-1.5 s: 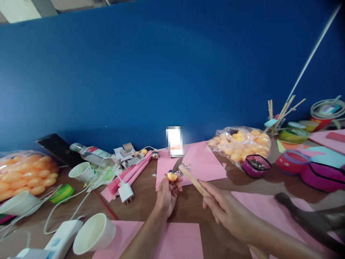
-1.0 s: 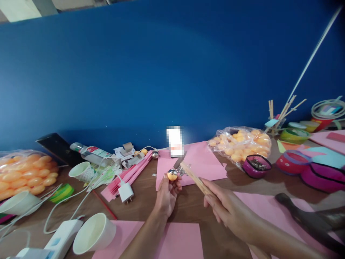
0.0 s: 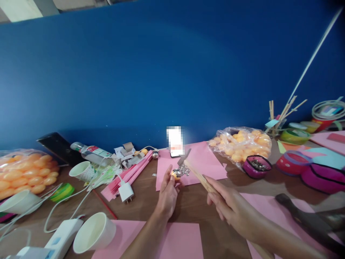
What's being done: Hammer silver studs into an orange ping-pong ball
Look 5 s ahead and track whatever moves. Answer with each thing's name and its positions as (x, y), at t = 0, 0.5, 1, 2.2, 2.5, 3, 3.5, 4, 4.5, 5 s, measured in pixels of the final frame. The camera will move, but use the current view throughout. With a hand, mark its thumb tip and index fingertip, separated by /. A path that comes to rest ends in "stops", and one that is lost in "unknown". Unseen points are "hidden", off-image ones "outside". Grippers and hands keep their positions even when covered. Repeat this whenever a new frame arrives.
small hammer with long wooden handle: (217, 198) (214, 200) (214, 200) (214, 201) (211, 203) (212, 201) (226, 184) (234, 184) stops
left hand: (173, 177)/(172, 167) (177, 176)/(176, 169) (177, 177)/(175, 170) (171, 176)/(174, 172) (169, 175)/(172, 176) stops
right hand: (211, 193)/(202, 178) (211, 196)/(200, 180) (211, 195)/(201, 180) (210, 194)/(200, 180) (210, 198)/(200, 182) (207, 199)/(199, 182) (221, 180)/(213, 167) (231, 179)/(222, 168) (241, 181)/(224, 165) (236, 178)/(224, 166)

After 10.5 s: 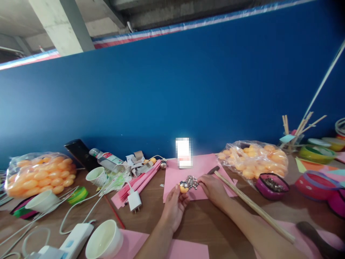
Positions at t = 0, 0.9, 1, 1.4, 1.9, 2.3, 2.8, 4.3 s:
left hand: (178, 186)/(182, 188) (181, 187)/(182, 183) (180, 187)/(182, 185) (177, 185)/(185, 187) (177, 186)/(184, 187) (179, 186)/(180, 181) (181, 187)/(180, 182) (183, 188)/(181, 178)
right hand: (202, 183)/(198, 184) (201, 182)/(197, 183) (201, 182)/(197, 183) (200, 182)/(197, 183) (200, 182)/(197, 183) (201, 182)/(197, 183) (201, 182)/(197, 183) (192, 187)/(192, 189)

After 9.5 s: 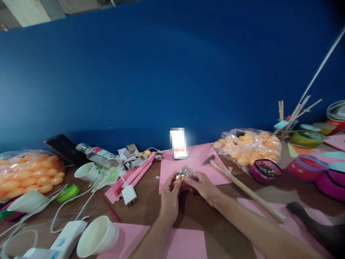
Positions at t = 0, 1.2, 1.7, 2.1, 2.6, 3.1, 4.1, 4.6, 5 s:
left hand: (180, 180)/(176, 171) (183, 181)/(180, 171) (184, 181)/(181, 170) (184, 182)/(181, 171) (181, 180)/(178, 170) (180, 181)/(178, 171) (178, 179)/(179, 171) (173, 177)/(174, 171) (176, 178)/(175, 172)
right hand: (186, 178)/(186, 182) (187, 180)/(188, 183) (187, 180)/(189, 182) (187, 180)/(189, 182) (186, 178)/(188, 178) (185, 182)/(185, 176) (185, 184)/(184, 176) (197, 172)/(193, 170) (195, 175)/(192, 177)

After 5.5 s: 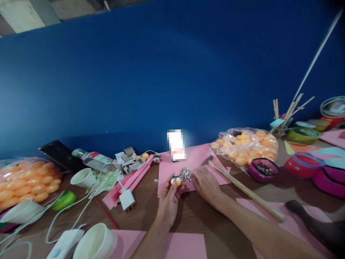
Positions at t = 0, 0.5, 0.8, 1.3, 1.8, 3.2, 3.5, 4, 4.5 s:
right hand: (194, 176)/(193, 179) (195, 177)/(193, 178) (194, 177)/(193, 177) (193, 175)/(192, 178) (193, 175)/(191, 175) (185, 179)/(187, 180) (185, 179)/(186, 182) (185, 179)/(187, 184) (185, 179)/(187, 185)

